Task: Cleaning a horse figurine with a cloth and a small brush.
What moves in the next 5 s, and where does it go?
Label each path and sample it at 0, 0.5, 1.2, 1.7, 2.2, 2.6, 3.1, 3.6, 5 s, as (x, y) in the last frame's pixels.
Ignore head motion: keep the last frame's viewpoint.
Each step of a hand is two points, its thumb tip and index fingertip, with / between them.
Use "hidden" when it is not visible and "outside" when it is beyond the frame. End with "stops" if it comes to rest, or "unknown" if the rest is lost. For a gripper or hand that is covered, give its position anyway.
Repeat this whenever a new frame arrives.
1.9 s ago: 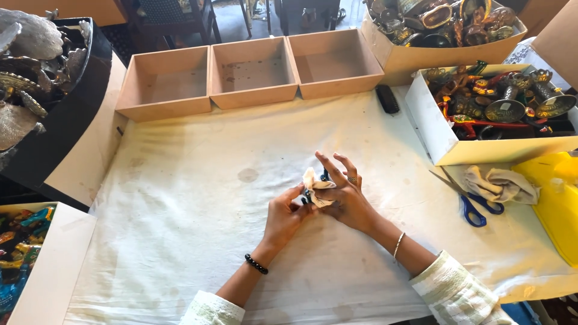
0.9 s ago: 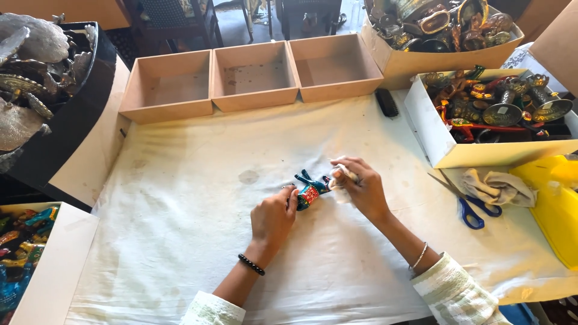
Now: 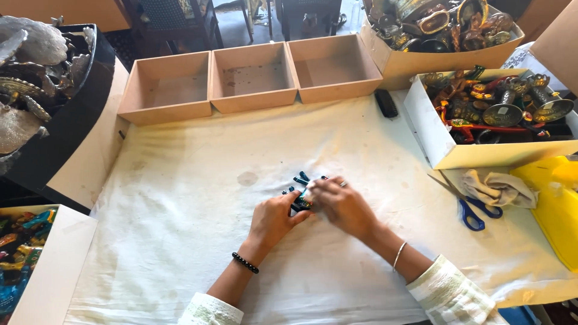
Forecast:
teal painted horse figurine: (303, 197) (301, 198) (306, 197) (310, 197) (311, 196) (304, 181) (303, 194) (307, 192) (309, 195)
small white cloth: (310, 190) (310, 188) (321, 186) (327, 186) (325, 175) (323, 181) (313, 185) (306, 194) (305, 197)
left hand: (310, 214)/(299, 193) (311, 214)/(299, 194) (312, 214)/(299, 194) (315, 216)/(304, 193) (315, 212)/(302, 191) (305, 192)/(295, 188) (290, 188)/(285, 185) (313, 221)/(303, 183) (314, 223)/(306, 184)
right hand: (320, 201)/(312, 190) (321, 199)/(312, 188) (321, 195)/(320, 187) (325, 188)/(325, 181) (329, 184)/(323, 176) (324, 188)/(321, 180) (320, 190)/(314, 181) (315, 203)/(306, 195) (313, 202)/(308, 195)

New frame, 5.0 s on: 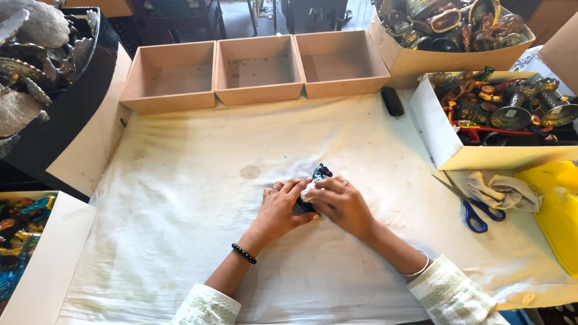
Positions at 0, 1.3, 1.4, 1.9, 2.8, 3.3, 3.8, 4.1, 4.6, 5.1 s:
teal painted horse figurine: (312, 190) (314, 190) (312, 192) (312, 192) (314, 190) (316, 190) (314, 202) (309, 195) (310, 196) (312, 203)
small white cloth: (309, 192) (328, 178) (313, 188) (316, 184) (326, 178) (336, 187) (334, 190) (339, 180) (328, 185) (331, 189)
left hand: (316, 220)/(310, 179) (318, 219)/(308, 178) (318, 219)/(308, 179) (318, 219)/(308, 179) (319, 219)/(309, 179) (321, 220)/(311, 180) (326, 232)/(323, 185) (323, 215)/(312, 175) (320, 219)/(313, 177) (321, 230)/(323, 184)
right hand: (317, 198)/(312, 190) (336, 187)/(323, 179) (325, 197)/(313, 190) (325, 197)/(313, 188) (327, 188)/(324, 173) (335, 194)/(338, 185) (330, 189)/(331, 194) (343, 168)/(329, 171) (331, 194)/(318, 180) (347, 206)/(321, 201)

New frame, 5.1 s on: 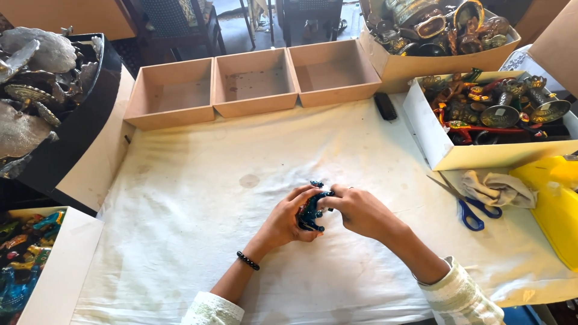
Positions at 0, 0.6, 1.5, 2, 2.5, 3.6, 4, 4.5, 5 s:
teal painted horse figurine: (311, 209) (308, 204) (311, 207) (314, 208) (315, 206) (314, 207) (310, 206) (302, 201) (304, 195)
small white cloth: (329, 194) (321, 188) (323, 194) (341, 193) (337, 193) (323, 197) (329, 188) (311, 190) (319, 200)
left hand: (321, 235)/(321, 190) (321, 225)/(312, 183) (322, 229)/(318, 184) (323, 234)/(322, 188) (326, 234)/(321, 188) (324, 233)/(321, 185) (324, 229)/(315, 186) (317, 218)/(304, 182) (314, 218)/(315, 193)
right hand: (345, 211)/(319, 206) (336, 193)/(323, 182) (330, 194)/(326, 192) (333, 197)/(336, 193) (346, 193)/(342, 186) (333, 197)/(330, 191) (334, 191)/(335, 186) (326, 201)/(319, 188) (324, 211)/(311, 204)

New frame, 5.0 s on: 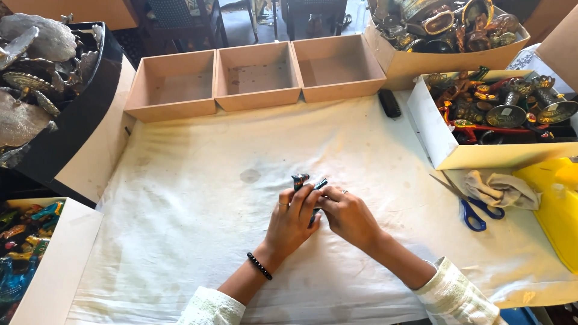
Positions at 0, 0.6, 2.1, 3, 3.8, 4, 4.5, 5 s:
teal painted horse figurine: (307, 190) (315, 185) (313, 193) (309, 190) (302, 180) (312, 180) (319, 183) (314, 178)
small white cloth: (322, 196) (332, 195) (314, 190) (329, 201) (333, 168) (328, 174) (328, 190) (329, 192)
left hand: (316, 214)/(318, 189) (314, 203)/(325, 189) (312, 205)/(317, 180) (313, 199)/(306, 175) (299, 197)/(315, 179) (307, 199)/(330, 190) (306, 196)/(314, 173) (308, 195)/(304, 169)
right hand: (327, 207)/(313, 200) (324, 197)/(329, 180) (319, 203)/(314, 189) (320, 208)/(315, 199) (328, 191)/(331, 162) (325, 197)/(326, 161) (329, 194)/(333, 182) (336, 193)/(326, 172)

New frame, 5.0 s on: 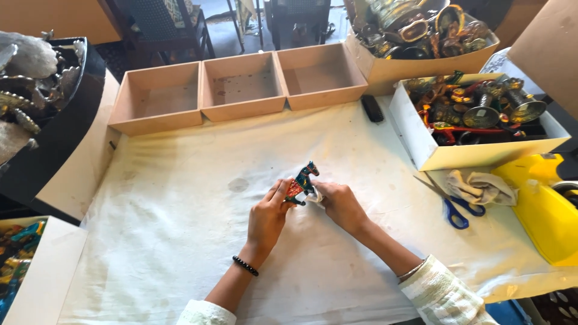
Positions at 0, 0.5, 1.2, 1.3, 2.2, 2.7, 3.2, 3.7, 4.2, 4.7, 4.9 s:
teal painted horse figurine: (300, 185) (309, 190) (311, 194) (311, 194) (298, 199) (297, 204) (309, 207) (293, 202) hidden hidden hidden
small white cloth: (315, 198) (342, 166) (362, 160) (376, 157) (320, 185) (323, 186) (341, 178) (304, 195) (303, 180) (301, 211) (305, 212)
left hand: (294, 202)/(289, 177) (299, 206)/(300, 183) (298, 207)/(306, 186) (299, 207)/(306, 186) (300, 207)/(300, 197) (295, 209)/(317, 189) (294, 209)/(314, 189) (297, 207)/(286, 175) (294, 209)/(291, 205) (295, 222)/(300, 218) (299, 225)/(305, 219)
right hand: (322, 199)/(311, 179) (349, 169)/(341, 153) (376, 152)/(361, 146) (380, 149)/(361, 142) (341, 174)/(335, 174) (341, 171)/(338, 167) (365, 162)/(368, 141) (309, 203)/(305, 181) (294, 210)/(283, 194) (305, 202)/(306, 193) (310, 200)/(315, 199)

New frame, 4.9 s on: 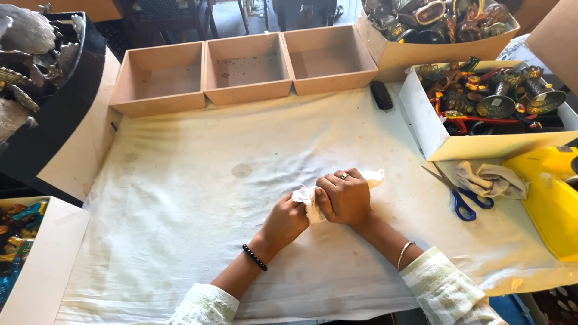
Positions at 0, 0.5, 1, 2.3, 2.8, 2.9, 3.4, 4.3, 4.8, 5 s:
teal painted horse figurine: hidden hidden (304, 196) (318, 177) (319, 184) (320, 186) (323, 187) (324, 201) (324, 204) (317, 206)
small white cloth: (312, 200) (305, 202) (316, 202) (334, 175) (329, 179) (330, 179) (333, 188) (327, 201) (328, 195) (330, 208)
left hand: (305, 213)/(310, 208) (306, 217)/(311, 212) (301, 201)/(304, 191) (312, 202)/(315, 184) (320, 211)/(318, 194) (323, 214)/(319, 199) (305, 195)/(303, 177) (309, 210)/(306, 203) (307, 207)/(307, 203) (303, 204)/(304, 202)
right hand: (318, 188)/(322, 188) (314, 192)/(316, 183) (319, 189)/(323, 185) (356, 163)/(317, 162) (314, 193)/(320, 171) (319, 187)/(323, 172) (340, 160)/(322, 172) (314, 194)/(318, 199) (315, 204)/(316, 200) (319, 221)/(313, 208)

